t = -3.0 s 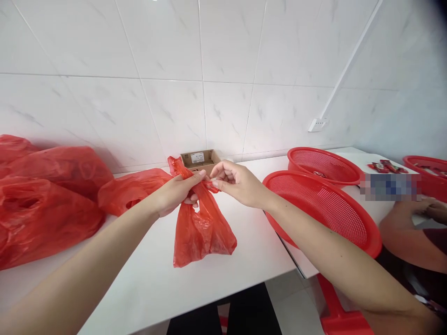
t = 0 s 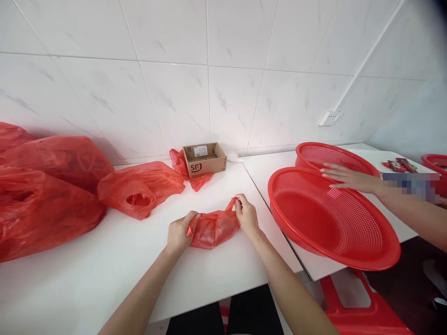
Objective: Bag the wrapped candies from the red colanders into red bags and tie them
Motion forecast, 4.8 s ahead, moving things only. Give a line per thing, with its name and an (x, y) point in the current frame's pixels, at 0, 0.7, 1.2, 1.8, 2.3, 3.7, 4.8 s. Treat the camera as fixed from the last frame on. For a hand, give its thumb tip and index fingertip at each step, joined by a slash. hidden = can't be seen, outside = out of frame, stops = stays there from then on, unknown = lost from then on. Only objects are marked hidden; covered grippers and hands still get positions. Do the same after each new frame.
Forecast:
left hand: (197, 218)/(198, 220) (210, 226)/(217, 216) (200, 225)/(208, 221) (199, 231)/(209, 219) (189, 228)/(195, 221) unknown
right hand: (237, 201)/(232, 201) (229, 212)/(225, 215) (235, 210)/(230, 211) (232, 214)/(228, 218) (246, 206)/(242, 211) (206, 260)/(209, 255) (206, 263)/(209, 256)

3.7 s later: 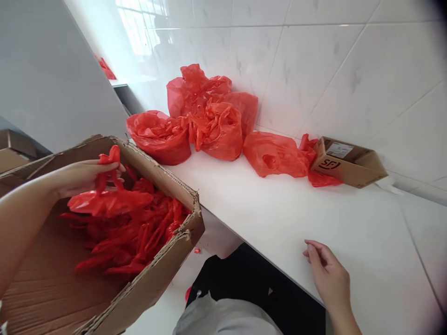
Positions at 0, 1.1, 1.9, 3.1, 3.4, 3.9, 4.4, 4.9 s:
small red plastic bag: hidden hidden hidden hidden hidden hidden (299, 179) (348, 188)
large red plastic bag: (277, 154) (277, 154) (277, 147) (266, 157) (263, 158) (275, 153) (282, 155) (289, 157)
right hand: (312, 246)/(308, 244) (305, 247)/(303, 244) (314, 246)/(305, 236) (316, 249)/(305, 242) (316, 247)/(305, 242) (325, 238)/(314, 232) (296, 185)/(305, 173) (393, 209)/(373, 204)

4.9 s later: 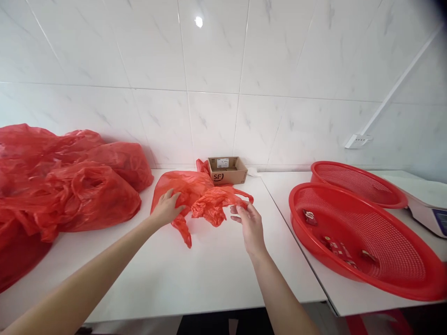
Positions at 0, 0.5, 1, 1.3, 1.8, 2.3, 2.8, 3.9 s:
small red plastic bag: (215, 204) (251, 239) (251, 249) (249, 245) (232, 245) (249, 246) (243, 249) (250, 251)
left hand: (185, 203)/(181, 192) (250, 237)/(247, 235) (214, 230)/(219, 227) (215, 232)/(221, 227) (202, 251)/(205, 245) (231, 250)/(234, 252) (210, 234)/(225, 225) (222, 255)/(220, 244)
right hand: (237, 206)/(233, 205) (278, 210)/(273, 214) (294, 236)/(285, 216) (279, 249)/(265, 217) (275, 260)/(267, 255) (241, 261)/(237, 261) (267, 262)/(257, 239) (322, 201)/(322, 205)

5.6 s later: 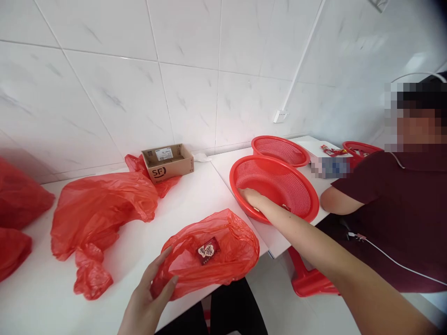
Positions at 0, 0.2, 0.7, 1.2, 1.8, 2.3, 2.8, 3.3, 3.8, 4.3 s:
small red plastic bag: (210, 254) (207, 254) (208, 254) (205, 251) (204, 256) (203, 256) (204, 257) (203, 254) stops
small orange-red candy: hidden (238, 179) (233, 203) (175, 266) stops
red and gold candy: (256, 208) (256, 208) hidden hidden hidden (242, 195) (207, 238) stops
red candy with white pattern: (267, 207) (267, 207) (267, 207) (267, 207) (267, 207) (267, 207) (267, 207) (264, 206) (263, 206) (259, 184)
left hand: (176, 268)/(170, 248) (174, 269)/(167, 250) (176, 266)/(168, 244) (172, 269)/(162, 245) (169, 288)/(164, 250) (171, 282)/(163, 248) (168, 279)/(164, 247) (169, 282)/(163, 249) (170, 283)/(161, 251) (168, 279)/(161, 249)

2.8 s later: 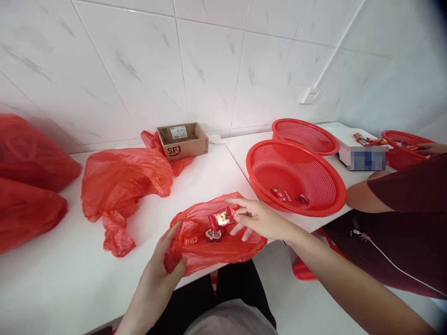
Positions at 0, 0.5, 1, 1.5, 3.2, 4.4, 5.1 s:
red candy with white pattern: (283, 195) (280, 194) (279, 194) (282, 170) (212, 223) stops
red and white candy packet: hidden hidden hidden hidden (270, 184) (203, 248) (203, 248)
small red candy: (303, 198) hidden hidden hidden hidden hidden (256, 186)
right hand: (234, 217)/(223, 201) (275, 191)/(271, 189) (276, 199)/(276, 192) (283, 163)/(270, 164) (269, 184)/(269, 181) (289, 203)/(288, 201) (261, 187)/(254, 176)

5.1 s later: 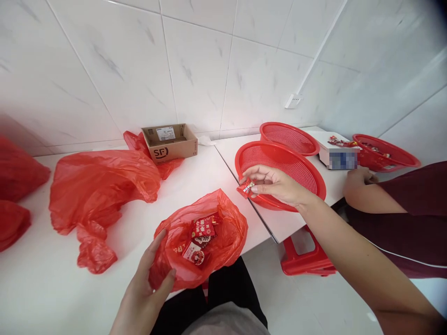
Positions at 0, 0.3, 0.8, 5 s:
small red plastic bag: (201, 240) (202, 241) (199, 245) (192, 213)
small red candy: (247, 188) (224, 209) hidden hidden
left hand: (175, 259)/(165, 230) (176, 263)/(165, 231) (173, 266)/(162, 232) (98, 172)/(102, 182)
right hand: (252, 190)/(244, 178) (225, 206)/(222, 204) (187, 220)/(206, 227) (264, 138)/(263, 148)

